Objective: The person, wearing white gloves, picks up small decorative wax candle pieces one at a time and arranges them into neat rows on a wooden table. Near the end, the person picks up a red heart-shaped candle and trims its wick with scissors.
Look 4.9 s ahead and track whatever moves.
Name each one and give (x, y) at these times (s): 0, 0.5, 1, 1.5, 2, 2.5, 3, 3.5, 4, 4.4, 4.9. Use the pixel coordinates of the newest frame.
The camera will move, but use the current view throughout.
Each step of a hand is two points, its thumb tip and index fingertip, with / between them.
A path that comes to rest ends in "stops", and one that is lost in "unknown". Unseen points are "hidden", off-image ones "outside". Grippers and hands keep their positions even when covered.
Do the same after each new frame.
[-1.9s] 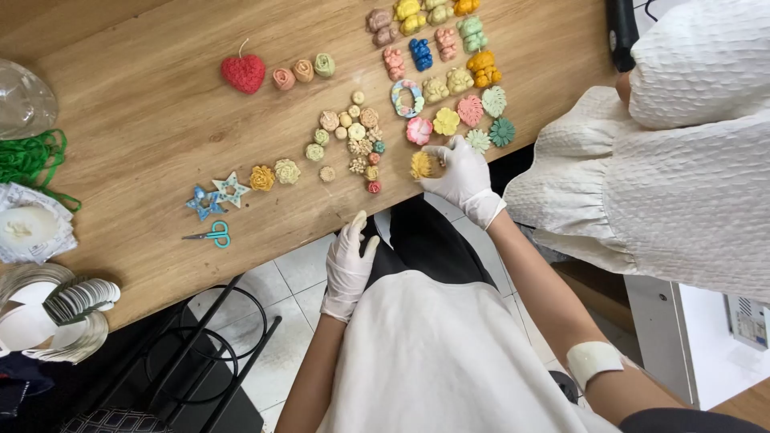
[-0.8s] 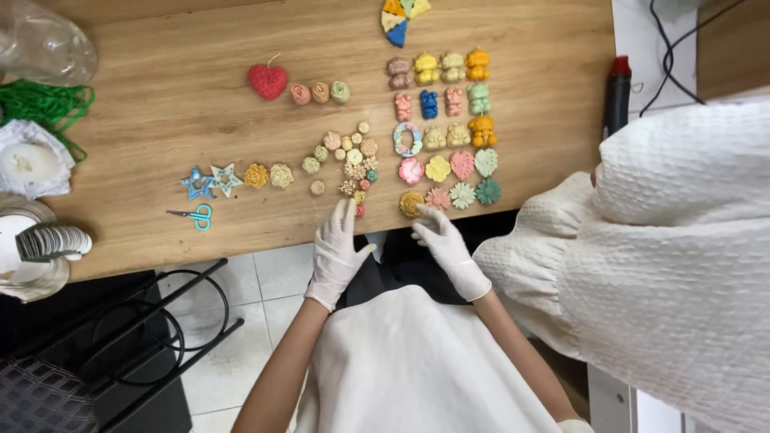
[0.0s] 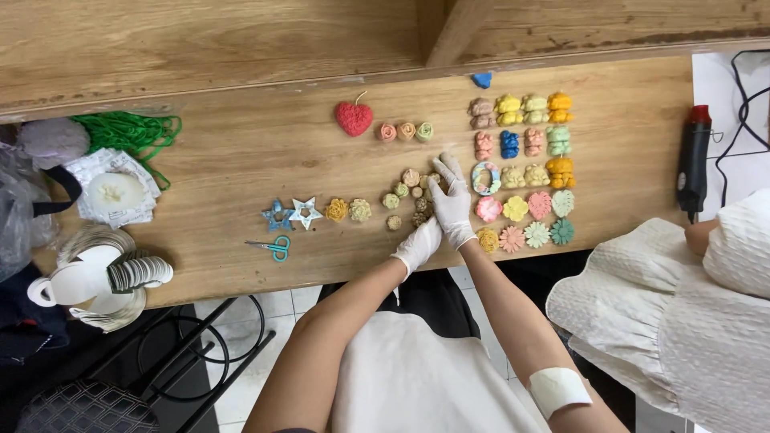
green rose candle: (425, 131) (425, 131) (425, 131) (425, 131) (425, 131) (427, 122) (445, 115) (469, 109) stops
cream peony candle: (360, 210) (360, 210) (342, 205) stops
small green bud candle: (401, 190) (375, 180) (359, 176) stops
small peach flower candle: (410, 177) (386, 165) (375, 159) stops
small pale green flower candle: (391, 201) (378, 197) (357, 195) stops
cluster of small beige candles: (421, 195) (393, 199) (371, 198) (372, 182) (382, 193) stops
left hand: (434, 241)/(443, 221) (409, 237)/(418, 218) (384, 233)/(396, 215) (383, 229)/(396, 210) (370, 229)/(355, 205) (515, 353)/(406, 336) (405, 342)/(353, 299) (365, 337)/(333, 315) (369, 304)/(337, 280) (357, 298)/(326, 277) (349, 305)/(318, 286)
right hand: (428, 181)/(432, 160) (394, 179)/(402, 158) (371, 180)/(383, 154) (387, 171)/(400, 147) (502, 157)/(522, 135) (434, 145)/(432, 107) (443, 130)/(447, 107) (468, 119)/(469, 98) (473, 131)/(468, 96) (475, 133)/(468, 90) (494, 123)/(516, 90)

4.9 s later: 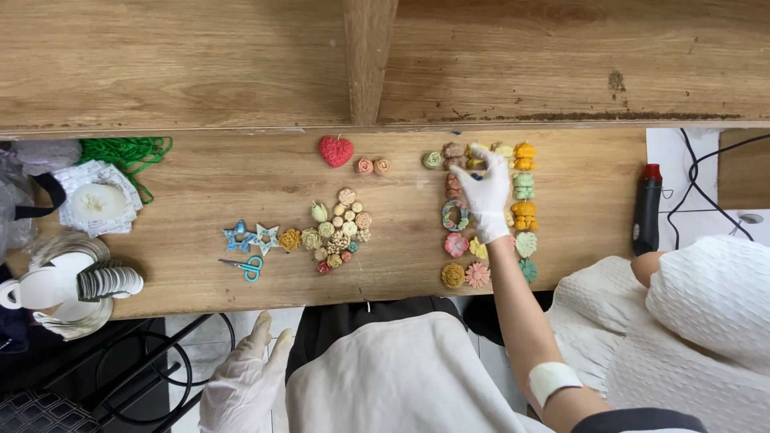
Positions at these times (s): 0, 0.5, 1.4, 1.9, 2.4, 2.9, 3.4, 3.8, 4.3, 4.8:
peach rose candle: (383, 166) (379, 168) (413, 160) hidden hidden hidden (407, 167) stops
pink rose candle: (365, 166) (365, 166) (365, 166) (365, 166) (387, 156) (392, 161) (385, 167) stops
left hand: (288, 336)/(263, 315) (276, 338)/(252, 319) (290, 326)/(267, 306) (296, 326)/(272, 310) (288, 333)/(264, 314) (293, 329)/(269, 311) (296, 323)/(278, 308) (304, 304)/(285, 283) (229, 297)/(214, 292) (228, 299)/(210, 291)
right hand: (447, 175)/(466, 149) (382, 175)/(380, 155) (413, 172)/(413, 149) (378, 194)/(386, 153) (383, 164)/(387, 143) (390, 175)/(390, 146) (422, 176)/(437, 141) (441, 248)/(453, 215) (379, 265)/(382, 244) (309, 250)/(328, 226)

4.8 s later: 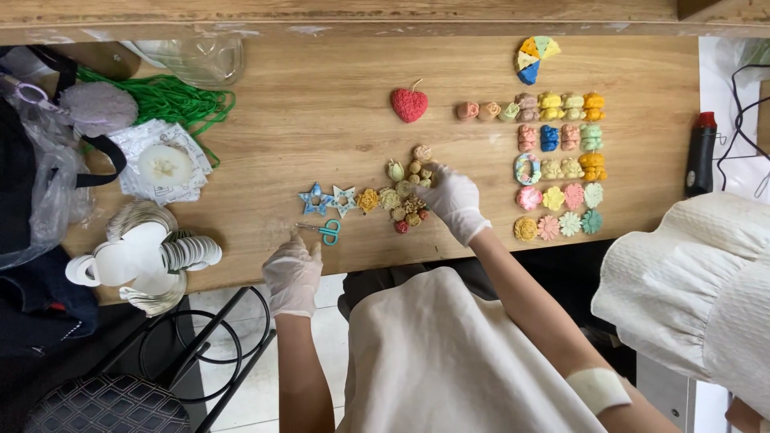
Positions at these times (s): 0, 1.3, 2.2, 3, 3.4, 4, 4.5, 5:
cream peony candle: (389, 198) (389, 198) (389, 198) (380, 186) (352, 195) (369, 247) (381, 258) (381, 251)
small green bud candle: (396, 171) (442, 209) stops
small tan flower candle: (434, 169) (434, 169) (434, 169) (434, 169) (434, 169) (436, 177) (463, 169) (508, 133)
left hand: (318, 245)/(295, 239) (411, 247)/(396, 227) (387, 208)/(387, 169) (392, 196)/(383, 169) (377, 203)/(356, 184) (397, 256)/(369, 228) (404, 265)/(383, 246) (408, 257)/(385, 235)
right hand: (410, 189)/(424, 165) (444, 213)/(445, 197) (481, 250)/(482, 215) (492, 252)/(489, 220) (483, 226)/(480, 196) (441, 187)/(445, 167) (464, 178)/(477, 165) (511, 140)/(528, 127)

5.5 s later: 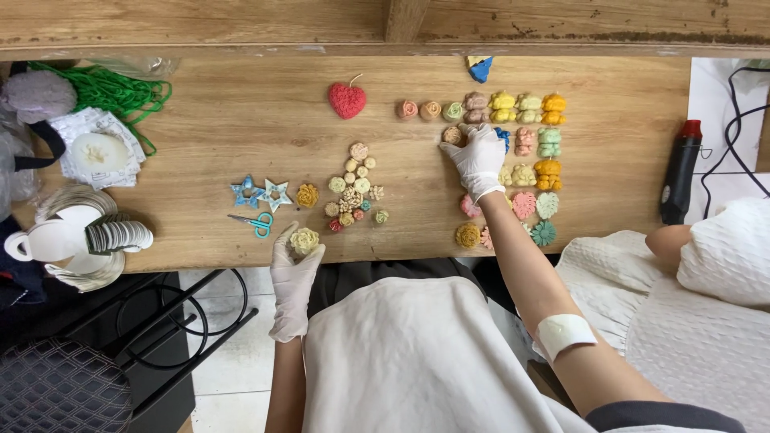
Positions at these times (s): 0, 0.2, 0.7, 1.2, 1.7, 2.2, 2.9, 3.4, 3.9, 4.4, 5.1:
cream peony candle: (304, 241) (304, 234) (286, 229) (283, 238) (297, 221) (303, 225) (306, 220) (303, 220) (305, 218) (305, 219) (301, 228)
small peach flower candle: (359, 150) (359, 150) (359, 150) (361, 146) (427, 142) (431, 137) (425, 130) stops
small pale green flower candle: (337, 184) (337, 184) (337, 184) (337, 184) (337, 184) (337, 184) (337, 184) (337, 184) (337, 184) (337, 184) (374, 167)
left hand: (323, 248)/(298, 224) (323, 242)/(296, 217) (305, 234)/(278, 220) (299, 243)/(274, 229) (317, 229)/(292, 209) (322, 231)/(298, 214) (325, 226)/(303, 209) (322, 225)/(299, 209) (324, 223)/(302, 206) (322, 226)/(299, 209) (317, 235)/(294, 218)
right hand: (441, 146)/(464, 126) (440, 147)/(462, 124) (368, 170)/(377, 150) (353, 152)/(364, 135) (424, 152)/(434, 131) (423, 145)/(443, 131) (443, 167)/(460, 158) (421, 156)/(443, 129) (440, 151)/(473, 126) (422, 152)/(442, 124) (364, 174)/(380, 162)

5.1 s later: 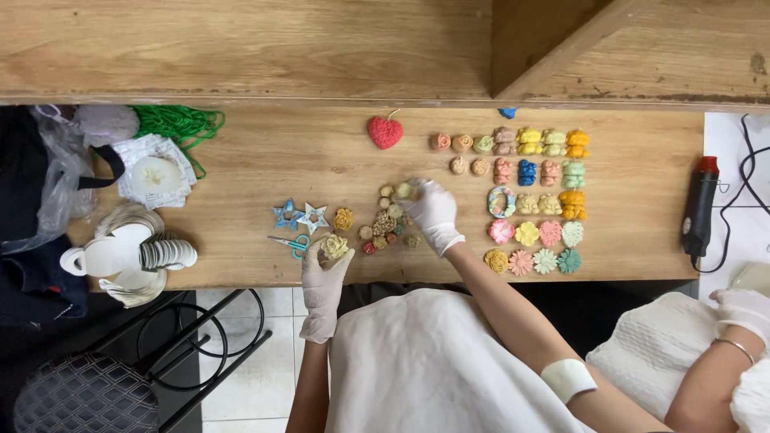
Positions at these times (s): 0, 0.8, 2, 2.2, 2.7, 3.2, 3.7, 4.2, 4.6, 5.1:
cream peony candle: (333, 247) (348, 233) (307, 213) (307, 201) (338, 169) stops
small green bud candle: (413, 242) (413, 242) (413, 242) (413, 242) (405, 226) (463, 185) (470, 171) stops
small pale green flower candle: (404, 190) (441, 155) (424, 150) stops
small red bud candle: (368, 248) (368, 248) (368, 248) (368, 248) (368, 248) (368, 248) (352, 238) (351, 242) (345, 236) (354, 224)
small yellow bud candle: (379, 242) (379, 242) (379, 242) (379, 242) (379, 242) (379, 242) (379, 242) (379, 242) (379, 242) (408, 246)
left hand: (352, 254)/(330, 238) (364, 241)/(345, 226) (327, 222)/(301, 200) (324, 214)/(301, 187) (347, 185)/(341, 155) (344, 233)/(327, 213) (367, 246)/(346, 228) (364, 248)/(347, 235) (358, 242)/(340, 228) (364, 231)/(350, 214)
right hand: (396, 197)/(410, 185) (433, 164)/(443, 144) (416, 248)/(420, 235) (407, 253)/(415, 227) (392, 230)/(402, 217) (450, 191)/(469, 176) (462, 177)/(483, 165) (465, 179)/(486, 163) (412, 229)/(417, 213) (378, 232)/(382, 231)

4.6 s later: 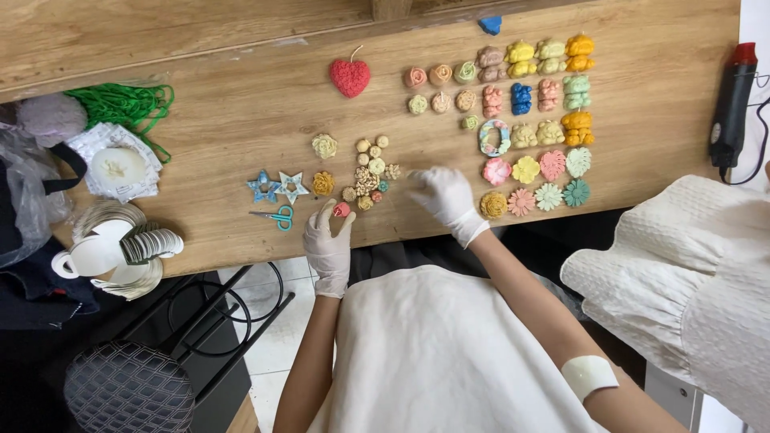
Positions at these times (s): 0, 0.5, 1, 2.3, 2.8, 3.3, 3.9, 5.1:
small red bud candle: (342, 209) (345, 197) (432, 132) (435, 125) stops
small yellow bud candle: (365, 203) (401, 209) (443, 215) (460, 199) (409, 132) stops
left hand: (353, 215)/(332, 203) (356, 204)/(336, 188) (435, 142)/(430, 119) (429, 152)/(418, 130) (379, 206)/(367, 189) (380, 214)/(369, 195) (375, 219)/(363, 200) (222, 227)/(202, 216)
right hand: (410, 194)/(414, 175) (376, 201)/(380, 198) (439, 224)/(449, 206) (453, 206)/(466, 188) (404, 138)/(420, 128) (408, 142)/(421, 131) (408, 143)/(425, 125) (361, 187)/(370, 169)

